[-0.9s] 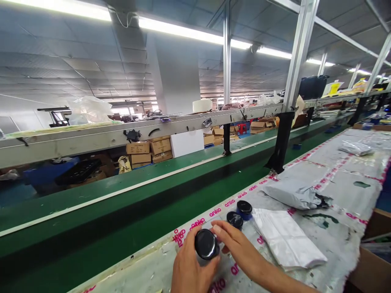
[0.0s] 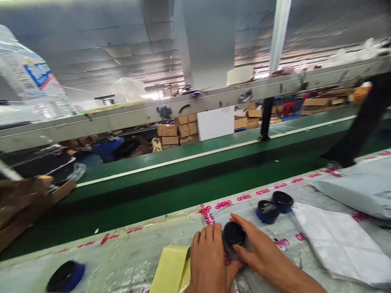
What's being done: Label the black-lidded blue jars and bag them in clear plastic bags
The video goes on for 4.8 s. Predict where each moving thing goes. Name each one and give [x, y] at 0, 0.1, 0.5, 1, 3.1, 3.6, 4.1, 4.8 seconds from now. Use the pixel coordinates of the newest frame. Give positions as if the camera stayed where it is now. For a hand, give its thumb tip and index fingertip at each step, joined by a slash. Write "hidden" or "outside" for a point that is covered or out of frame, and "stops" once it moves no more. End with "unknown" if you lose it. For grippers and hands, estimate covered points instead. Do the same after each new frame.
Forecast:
yellow label sheet: [170, 270] [170, 270] [172, 279] [176, 290] hidden [181, 256] [176, 259] [176, 259]
left hand: [232, 259]/[221, 229] [216, 263]/[208, 233] [168, 265]/[165, 243] [178, 260]/[183, 265] unknown
right hand: [236, 245]/[230, 216] [238, 244]/[230, 216] [212, 256]/[203, 245] [194, 262]/[186, 257] [202, 252]/[197, 253] [248, 227]/[245, 227] [250, 228]/[246, 226] [243, 229]/[246, 241]

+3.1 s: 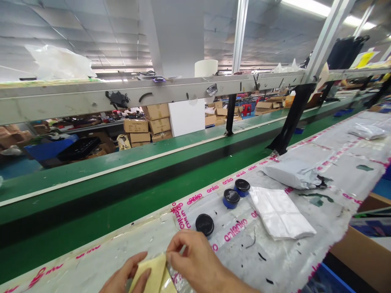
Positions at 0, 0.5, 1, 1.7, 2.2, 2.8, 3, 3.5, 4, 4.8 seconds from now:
black-lidded blue jar: [205, 225] [205, 225] [205, 227] [206, 229] [206, 234] stops
right hand: [172, 258]/[167, 261] [216, 219]/[214, 220] [218, 220]/[215, 218] [212, 223]/[215, 233] [210, 228]/[214, 239] [210, 228]/[213, 237] [210, 227]/[213, 237] [211, 227]/[212, 237] [211, 224]/[209, 236] [210, 228]/[213, 238]

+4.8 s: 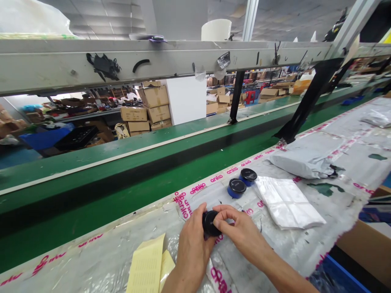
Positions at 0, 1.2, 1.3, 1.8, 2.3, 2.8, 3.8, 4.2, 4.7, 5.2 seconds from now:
left hand: [209, 235]/[205, 206] [209, 236]/[206, 206] [209, 236]/[206, 207] [210, 234]/[206, 207] [209, 234]/[205, 207] [210, 234]/[205, 207] [209, 234]/[206, 207] [209, 238]/[207, 207] [208, 222]/[203, 207] [208, 221]/[202, 207]
right hand: [216, 219]/[219, 229] [217, 217]/[214, 227] [217, 217]/[213, 227] [217, 217]/[212, 227] [216, 220]/[213, 228] [216, 220]/[215, 228] [216, 220]/[214, 226] [216, 220]/[213, 225] [215, 221]/[212, 228] [217, 214]/[214, 212]

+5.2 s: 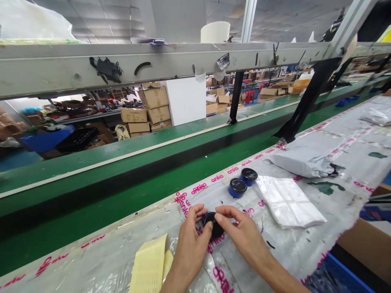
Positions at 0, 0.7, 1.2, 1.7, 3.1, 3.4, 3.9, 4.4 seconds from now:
left hand: [209, 221]/[203, 207] [218, 237]/[207, 208] [214, 232]/[204, 205] [211, 228]/[199, 202] [211, 229]/[198, 201] [212, 229]/[200, 201] [205, 233]/[203, 203] [205, 232]/[202, 202]
right hand: [218, 213]/[215, 211] [216, 213]/[214, 214] [217, 209]/[214, 212] [225, 219]/[220, 209] [217, 229]/[211, 210] [216, 229]/[211, 214] [218, 231]/[215, 225] [218, 231]/[216, 227]

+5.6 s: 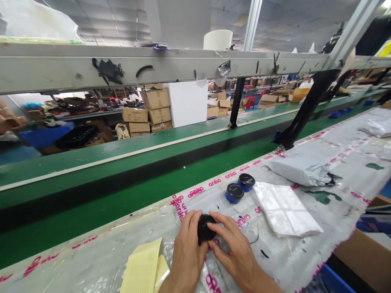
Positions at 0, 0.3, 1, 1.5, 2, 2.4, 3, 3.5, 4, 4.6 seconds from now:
black-lidded blue jar: [206, 228] [206, 227] [206, 224] [257, 203] [248, 205] [248, 205] [248, 205] [250, 206] [251, 208] [252, 217]
left hand: [200, 238]/[202, 212] [199, 240]/[201, 212] [206, 234]/[200, 207] [209, 236]/[209, 215] [210, 237]/[210, 219] [210, 234]/[208, 220] [223, 216]/[215, 210] [244, 216]/[240, 193] [251, 227]/[244, 198] [256, 231]/[247, 206]
right hand: [217, 238]/[208, 227] [212, 241]/[202, 225] [211, 236]/[207, 215] [257, 208]/[261, 194] [264, 209]/[267, 196] [297, 230]/[284, 220] [302, 227]/[289, 225] [304, 229]/[291, 223] [303, 231]/[293, 226] [304, 231]/[296, 228]

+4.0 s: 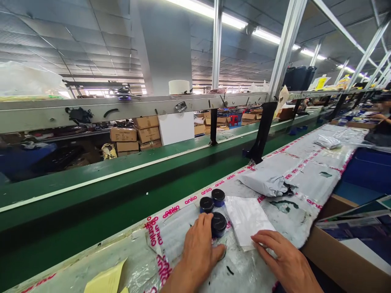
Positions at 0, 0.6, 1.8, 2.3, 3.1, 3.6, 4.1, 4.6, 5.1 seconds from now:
black-lidded blue jar: [218, 225] [215, 234] [216, 235] [216, 235] [216, 235] [216, 235] [216, 235] [218, 233] [214, 230]
clear plastic bag: hidden hidden [242, 270] [236, 275] [220, 225] [217, 210] [218, 224] [218, 227] [215, 221]
left hand: [217, 245]/[213, 216] [219, 249]/[213, 224] [220, 282]/[230, 270] unknown
right hand: [256, 243]/[252, 240] [255, 243]/[253, 241] [258, 275]/[241, 269] [250, 269]/[241, 263] [237, 227]/[235, 224] [231, 218]/[225, 219] [233, 231]/[227, 235] [234, 241]/[229, 246] [226, 234]/[223, 237]

